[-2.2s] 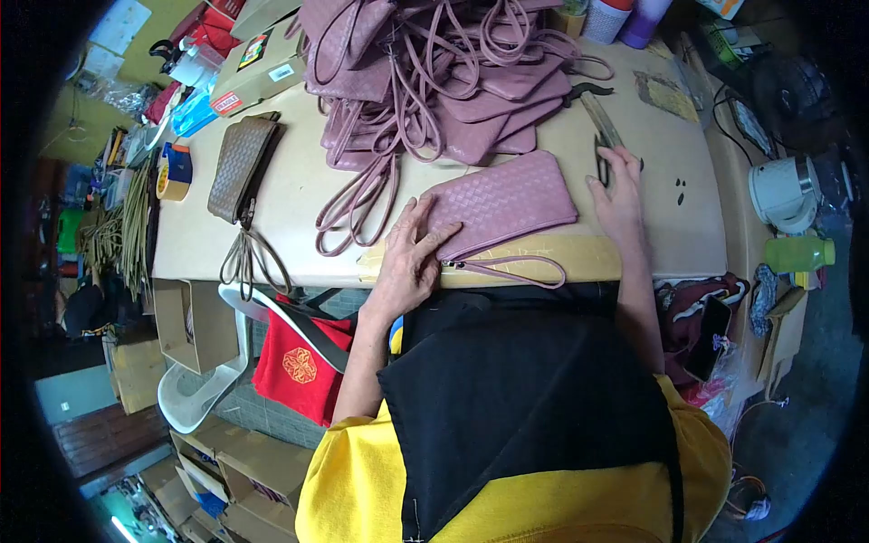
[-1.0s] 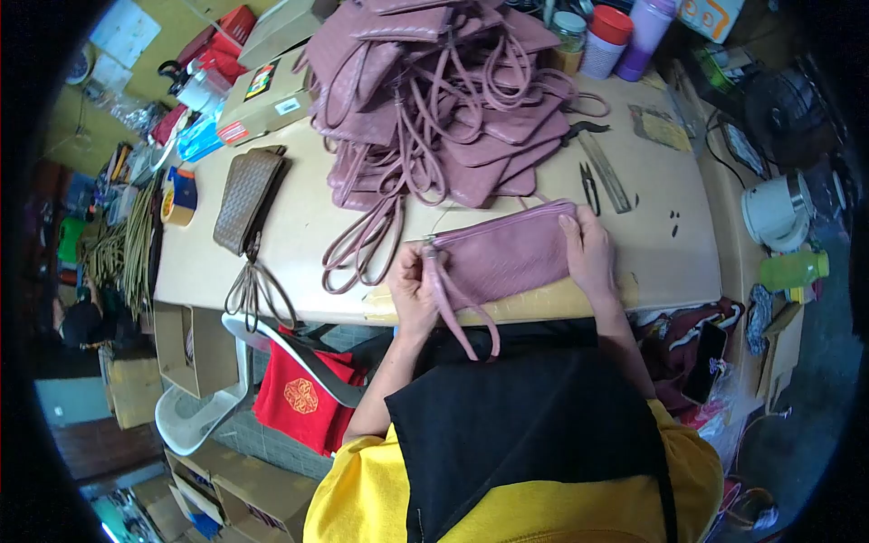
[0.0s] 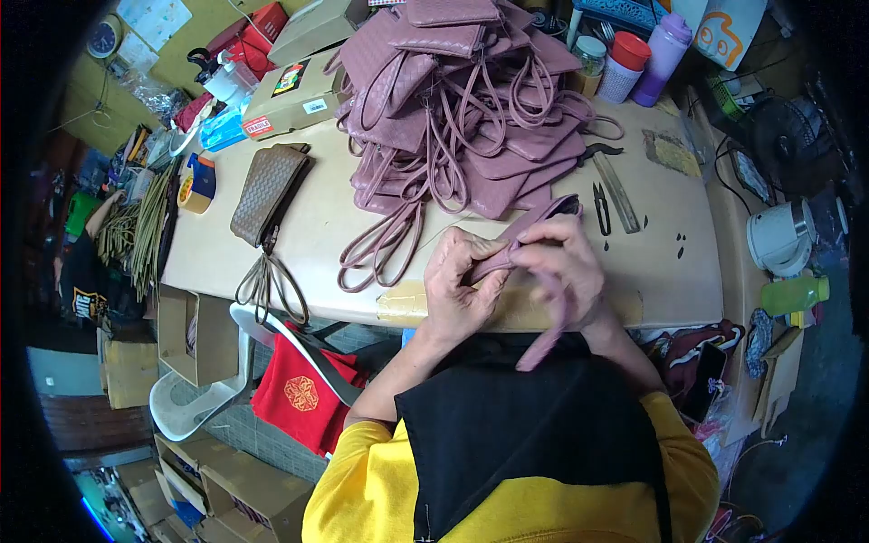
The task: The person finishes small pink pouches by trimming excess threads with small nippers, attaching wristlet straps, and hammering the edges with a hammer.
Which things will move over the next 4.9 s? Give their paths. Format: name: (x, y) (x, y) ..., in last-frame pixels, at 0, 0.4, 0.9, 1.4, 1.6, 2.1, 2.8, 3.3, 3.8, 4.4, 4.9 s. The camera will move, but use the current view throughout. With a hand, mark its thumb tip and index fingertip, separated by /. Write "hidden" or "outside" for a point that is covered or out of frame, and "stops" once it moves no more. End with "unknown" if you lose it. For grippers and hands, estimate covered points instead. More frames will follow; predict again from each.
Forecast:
pink woven wristlet pouch: (523, 242) (524, 257) (518, 277) (511, 281) (487, 279) (488, 271) (486, 292) (530, 234) (550, 262) (538, 225) (541, 241)
left hand: (514, 268)/(498, 243) (479, 256)/(468, 247) (487, 241)/(479, 240) (477, 239)/(477, 243) (465, 229)/(447, 247) (496, 252)/(496, 215) (530, 332)/(549, 299) (523, 255)/(535, 226) (567, 307)/(577, 287) (514, 250)/(522, 224) (542, 287)/(540, 274)
right hand: (517, 285)/(510, 259) (611, 213)/(600, 203) (581, 213)/(577, 211) (566, 220)/(566, 219) (548, 277)/(550, 272) (555, 258)/(540, 252) (602, 257)/(603, 245) (558, 260)/(584, 215) (544, 231)/(528, 208) (521, 220)/(537, 189) (522, 221)/(518, 206)

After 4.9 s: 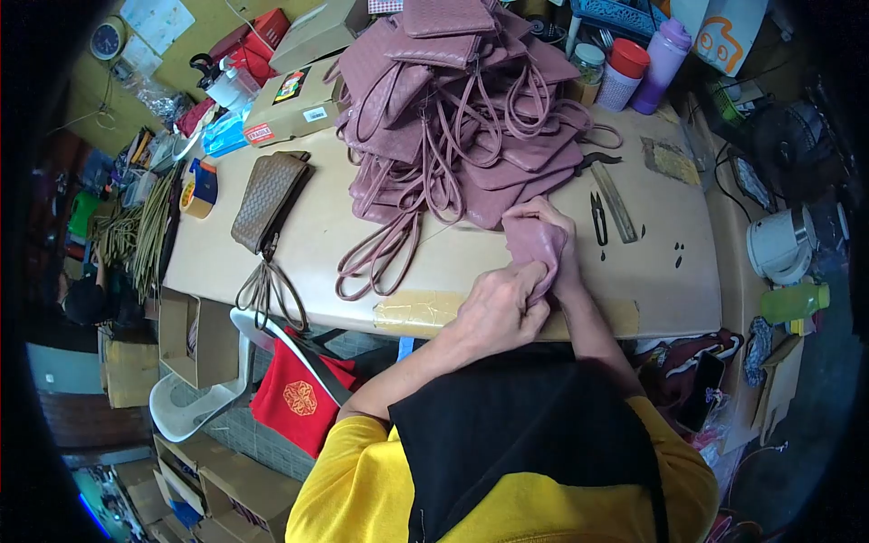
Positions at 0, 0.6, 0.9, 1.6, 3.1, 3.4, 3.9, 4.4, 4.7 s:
pink woven wristlet pouch: (535, 252) (532, 292) (531, 299) (542, 301) (510, 268) (517, 277) (507, 285) (535, 284) (538, 274)
left hand: (535, 298)/(533, 286) (512, 247)/(517, 232) (506, 249)/(505, 254) (521, 263)/(503, 270) (444, 242)/(443, 252) (446, 240)/(452, 247) (423, 241)/(432, 250) (528, 319)/(511, 228) (532, 318)/(561, 255)
right hand: (516, 232)/(513, 218) (518, 238)/(529, 233) (513, 239)/(511, 223) (500, 274)/(504, 260) (588, 237)/(579, 243) (601, 234)/(591, 248) (575, 262)/(584, 258) (574, 236)/(572, 253) (568, 231)/(559, 230)

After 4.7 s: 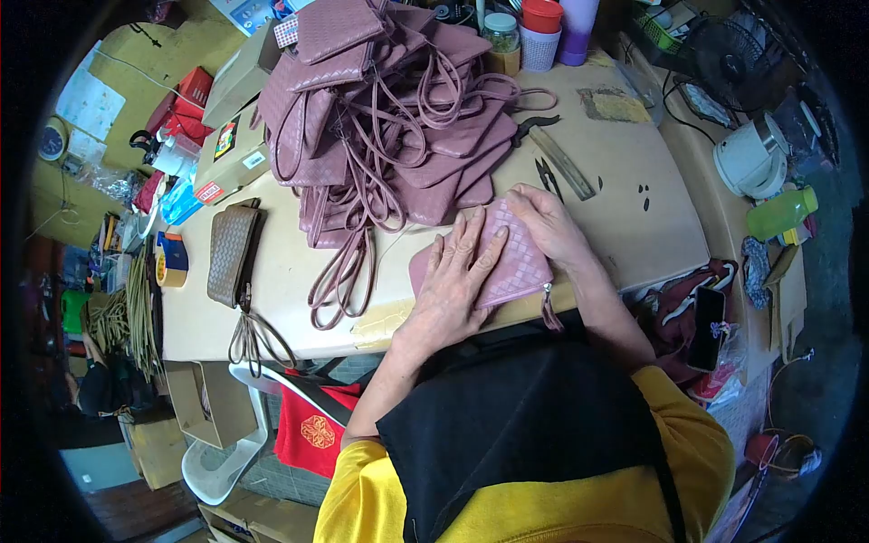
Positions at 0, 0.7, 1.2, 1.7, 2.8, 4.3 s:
pink woven wristlet pouch: (489, 258) (500, 248) (510, 261) (504, 236) (385, 354) (451, 300)
wooden-handled hammer: (559, 156) (559, 156) (559, 156) (559, 156) (554, 148) (533, 238)
left hand: (497, 303)/(506, 233) (507, 287)/(520, 254) (516, 306)/(527, 267) (498, 294)/(495, 233) (395, 310)/(384, 289) (480, 330)/(501, 291)
right hand: (508, 207)/(500, 207) (483, 228)/(470, 201) (474, 259)/(467, 218) (488, 215)/(483, 193) (555, 162)/(567, 143) (529, 255)/(534, 231)

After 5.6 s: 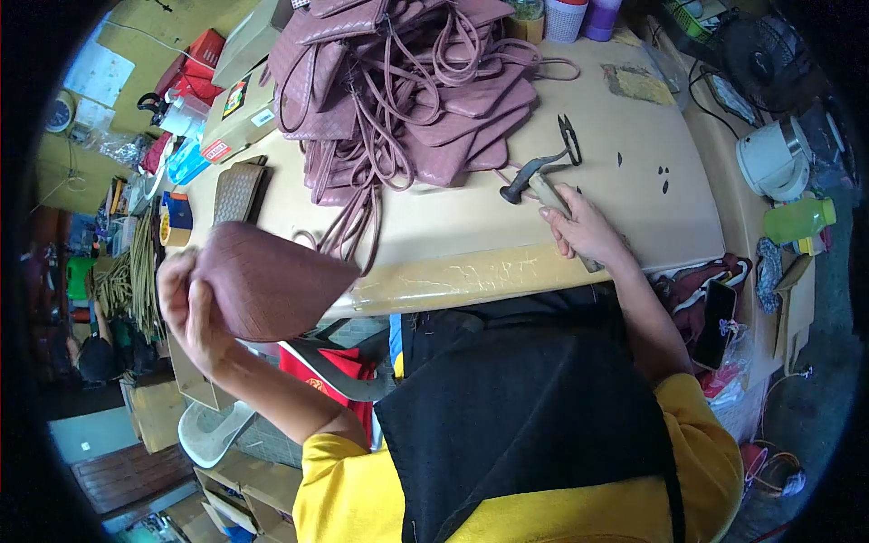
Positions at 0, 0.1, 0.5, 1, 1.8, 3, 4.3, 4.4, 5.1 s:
pink woven wristlet pouch: (272, 282) (329, 261) (459, 272) (456, 274) (460, 275) (444, 251) (450, 243) (446, 232) (435, 233)
wooden-handled hammer: (554, 204) (552, 206) (544, 209) (483, 204) (484, 184) (519, 171) (590, 126) (598, 136) (598, 136)
left hand: (202, 279)/(192, 252) (266, 228)/(268, 200) (430, 249)/(441, 219) (437, 260)/(431, 221) (440, 267)/(431, 226) (384, 200)/(380, 197) (379, 235)/(372, 241) (377, 223)/(371, 235) (375, 234)/(371, 244)
right hand: (543, 211)/(545, 210) (541, 214)/(546, 209) (544, 229)/(546, 200) (484, 211)/(482, 184) (483, 199)/(495, 179) (514, 186)/(533, 176) (574, 130)/(585, 100) (515, 197)/(514, 158) (534, 201)/(520, 190)

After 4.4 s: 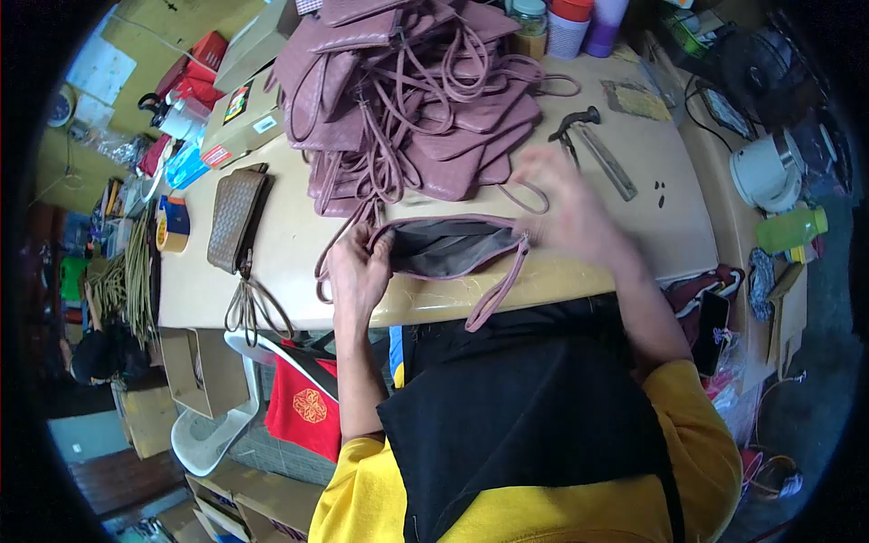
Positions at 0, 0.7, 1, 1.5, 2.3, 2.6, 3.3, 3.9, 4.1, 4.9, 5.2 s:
pink woven wristlet pouch: (451, 246) (441, 247) (451, 244) (453, 252) (444, 269) (444, 204) (475, 256) (471, 249) (483, 244) (458, 269) (464, 267)
left hand: (384, 236)/(377, 248) (381, 247)/(377, 257) (385, 244)/(386, 242) (378, 235)/(380, 240) (416, 301)/(421, 277) (365, 278)/(361, 271) (401, 232)/(413, 234) (383, 240)/(399, 256) (406, 255)/(406, 233) (408, 281)/(392, 244) (516, 302)/(530, 256)
right hand: (522, 213)/(522, 175) (538, 217)/(525, 206) (550, 212)/(543, 207) (556, 214)/(551, 210) (476, 218)/(483, 216) (584, 178)/(591, 177) (524, 232)/(535, 225) (532, 206)/(530, 213) (560, 193)/(543, 194) (568, 207)/(580, 178) (597, 152)/(609, 135)

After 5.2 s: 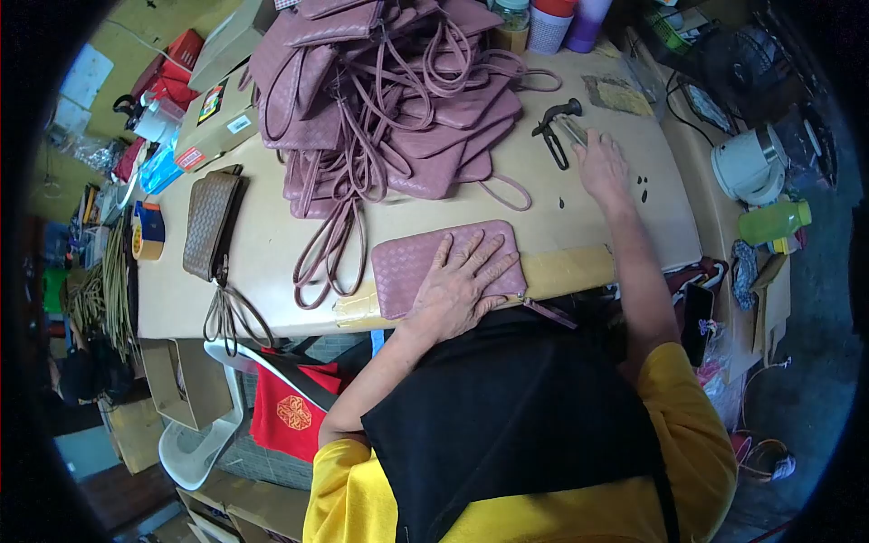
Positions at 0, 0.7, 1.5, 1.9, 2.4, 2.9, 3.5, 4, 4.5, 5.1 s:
pink woven wristlet pouch: (447, 267) (450, 266) (450, 265) (451, 265) (446, 266) (439, 271) (444, 271) (449, 269) (346, 188) (247, 219)
wooden-handled hammer: (581, 138) (560, 220) (555, 234) (563, 241) (491, 208) (391, 253) (587, 178) (578, 192) stops
brown woven wristlet pouch: (213, 223) (213, 223) (213, 223) (213, 223) (213, 223) (213, 223) (213, 223) (194, 226) (183, 234) (183, 234)
left hand: (501, 302)/(514, 254) (503, 288)/(512, 258) (507, 288)/(507, 259) (498, 296)/(498, 264) (454, 307)/(459, 281) (450, 316)/(449, 290) (404, 292)/(377, 275) (217, 242)/(215, 217) (335, 331)/(309, 254) (276, 249)/(254, 227)
right hand: (579, 147)/(592, 130) (554, 236)/(558, 196) (560, 254)/(573, 233) (556, 265)/(569, 249) (500, 222)/(508, 200) (413, 268)/(420, 245) (590, 193)/(602, 169) (504, 307)/(486, 263) (431, 244)/(438, 258) (537, 209)/(534, 195)

